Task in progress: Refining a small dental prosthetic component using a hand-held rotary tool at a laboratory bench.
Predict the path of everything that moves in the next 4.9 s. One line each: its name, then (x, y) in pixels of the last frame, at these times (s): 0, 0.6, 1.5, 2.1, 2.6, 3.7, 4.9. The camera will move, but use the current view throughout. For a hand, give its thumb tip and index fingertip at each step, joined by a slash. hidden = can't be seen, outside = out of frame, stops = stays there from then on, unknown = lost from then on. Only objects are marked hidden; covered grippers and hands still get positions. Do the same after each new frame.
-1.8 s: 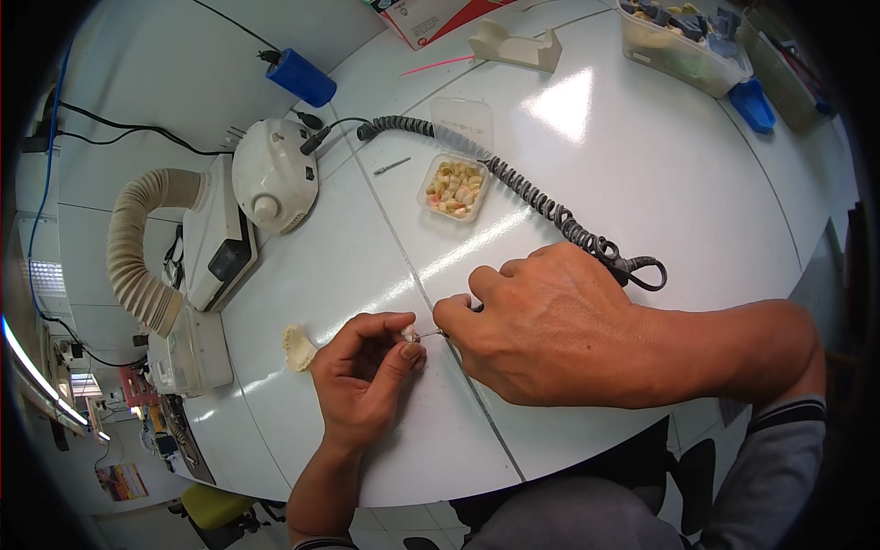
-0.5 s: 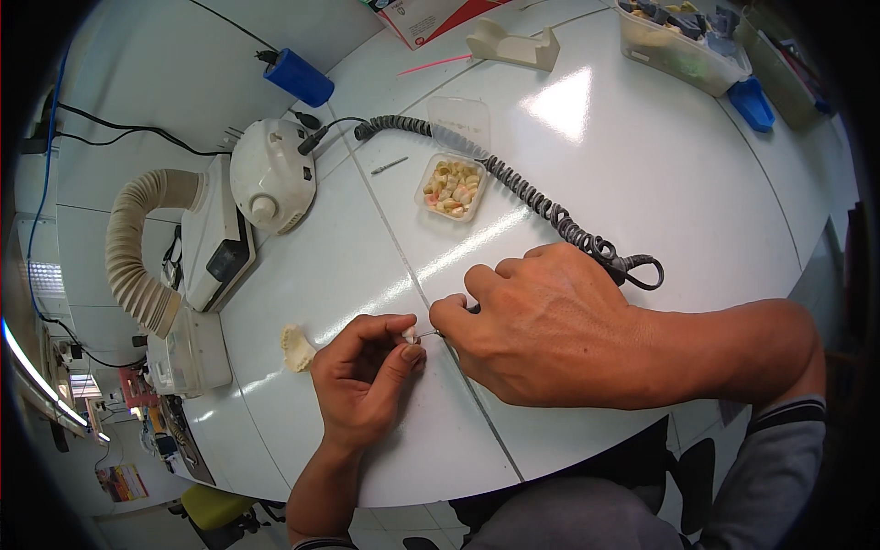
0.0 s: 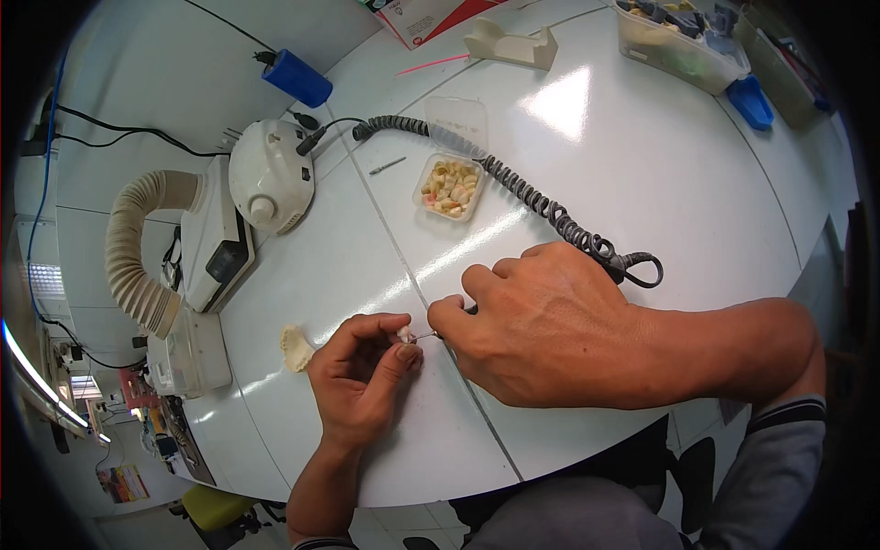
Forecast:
small white dental prosthetic tooth: (404, 334) (379, 324) (383, 324) (390, 325) (390, 327) (401, 329) (401, 332)
left hand: (405, 345)/(400, 320) (382, 330)/(377, 307) (384, 333)/(379, 309) (390, 337)/(387, 307) (392, 339)/(384, 313) (403, 344)/(401, 318) (402, 343)/(401, 318)

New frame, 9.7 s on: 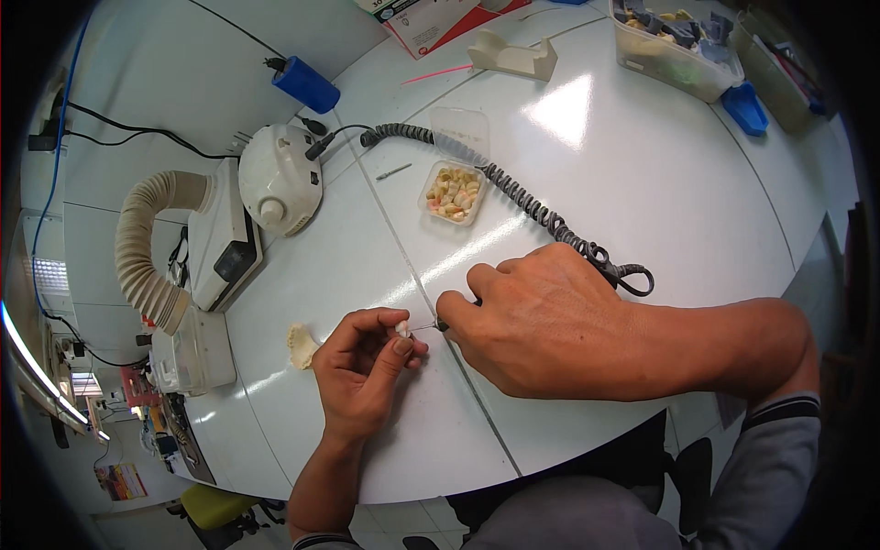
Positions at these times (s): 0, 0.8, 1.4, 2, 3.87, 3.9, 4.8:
small white dental prosthetic tooth: (403, 327) (400, 295) (442, 302) (431, 303) (440, 370) stops
black rotary handpiece with coiled cord: (478, 304) (517, 118) (395, 203) (498, 240) (514, 322) stops
small clear plastic box of artificial teeth: (454, 192) (454, 192) (348, 293) (347, 303) stops
left hand: (404, 338)/(402, 315) (401, 304)/(408, 279) (442, 316)/(444, 295) (434, 319)/(431, 301) (431, 375)/(432, 358) stops
right hand: (472, 333)/(487, 313) (492, 132)/(498, 120) (366, 227)/(404, 206) (484, 267)/(502, 242) (522, 338)/(522, 320) (521, 338)/(522, 320) (515, 343)/(519, 324)

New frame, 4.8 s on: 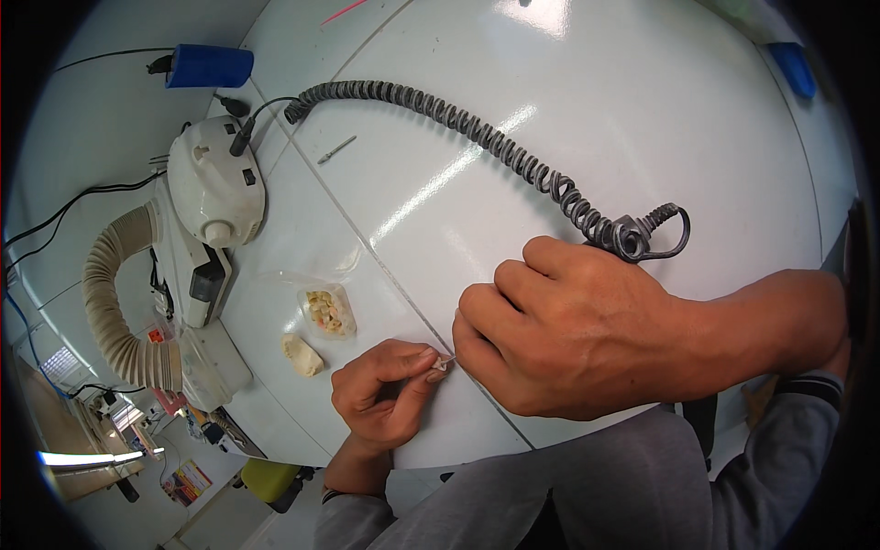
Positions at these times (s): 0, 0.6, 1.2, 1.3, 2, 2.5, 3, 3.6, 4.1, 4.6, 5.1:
black rotary handpiece with coiled cord: (514, 318) (518, 318) (517, 320) (518, 321) (517, 323) (518, 320) (514, 322) (516, 323) (515, 323) (517, 328) (501, 329)

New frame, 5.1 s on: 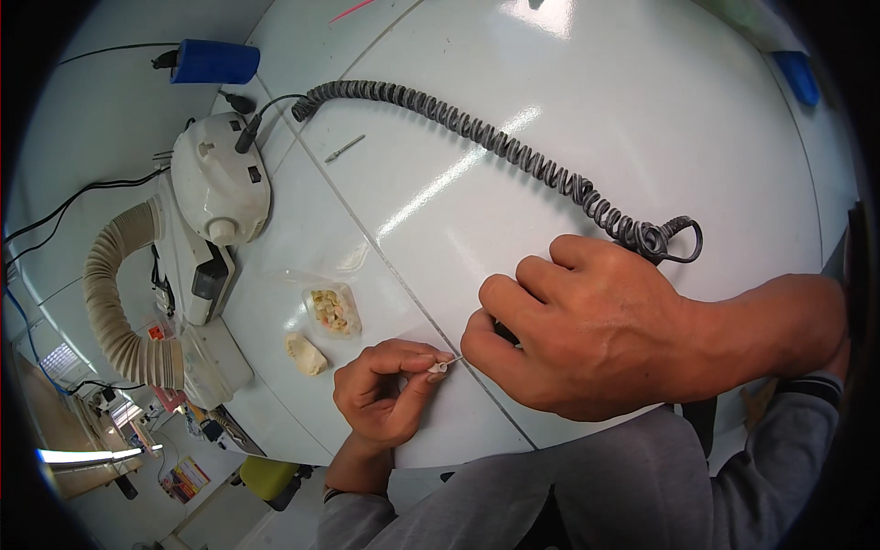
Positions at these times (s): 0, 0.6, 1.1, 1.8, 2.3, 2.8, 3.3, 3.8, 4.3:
small white dental prosthetic tooth: (437, 367) (441, 365) (442, 362) (429, 341) (429, 316) (431, 321) (443, 319) stops
black rotary handpiece with coiled cord: (506, 331) (523, 324) (521, 326) (490, 274) (499, 274) (506, 277) (498, 298) stops
left hand: (428, 365)/(421, 361) (436, 364)/(428, 356) (438, 364)/(431, 353) (429, 347)/(409, 343) (437, 327)/(416, 323) (439, 331)/(421, 326) (444, 332)/(434, 323) stops
right hand: (529, 337)/(534, 324) (525, 342)/(526, 321) (525, 342)/(526, 322) (501, 296)/(510, 269) (495, 300)/(512, 264) (501, 300)/(515, 267) (500, 314)/(505, 293) stops

